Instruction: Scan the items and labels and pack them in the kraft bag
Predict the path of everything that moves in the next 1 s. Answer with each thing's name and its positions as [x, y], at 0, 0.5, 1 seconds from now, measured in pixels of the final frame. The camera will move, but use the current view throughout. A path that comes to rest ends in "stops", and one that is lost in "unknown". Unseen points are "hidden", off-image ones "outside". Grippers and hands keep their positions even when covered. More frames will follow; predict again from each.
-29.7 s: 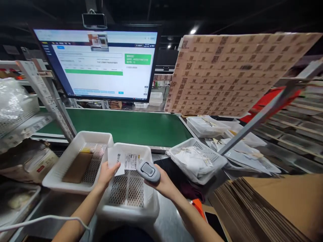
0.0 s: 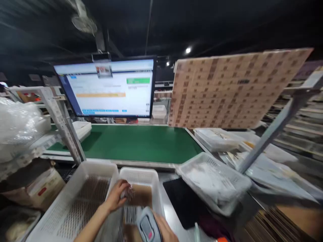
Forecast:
small pink wrapped item: [128, 194] [131, 197] [133, 200]

